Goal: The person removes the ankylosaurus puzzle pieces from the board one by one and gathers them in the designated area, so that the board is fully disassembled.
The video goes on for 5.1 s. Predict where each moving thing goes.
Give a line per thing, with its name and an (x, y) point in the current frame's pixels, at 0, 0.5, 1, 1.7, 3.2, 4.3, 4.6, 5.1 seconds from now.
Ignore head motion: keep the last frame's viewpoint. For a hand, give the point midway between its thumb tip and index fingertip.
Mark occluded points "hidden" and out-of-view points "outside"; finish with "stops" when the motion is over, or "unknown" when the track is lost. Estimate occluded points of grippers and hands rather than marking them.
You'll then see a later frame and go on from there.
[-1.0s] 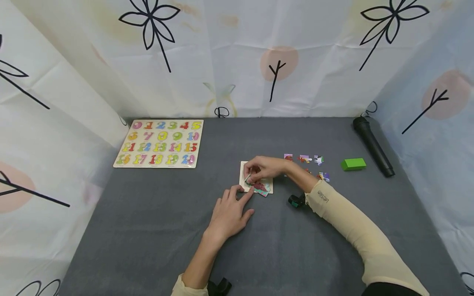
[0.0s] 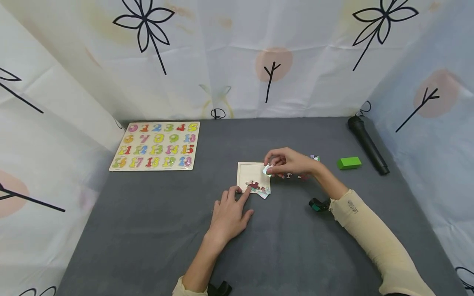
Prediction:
red and teal corner puzzle piece: (267, 170) (289, 179) (286, 187) (287, 189) (287, 189) (287, 189) (287, 189) hidden
red and white edge puzzle piece: (253, 186) (253, 186) (253, 186) (252, 186) (254, 185) (302, 191) (301, 191) hidden
right hand: (266, 170) (286, 178) (285, 187) (253, 185) (251, 185) (302, 191) (302, 190) (268, 194)

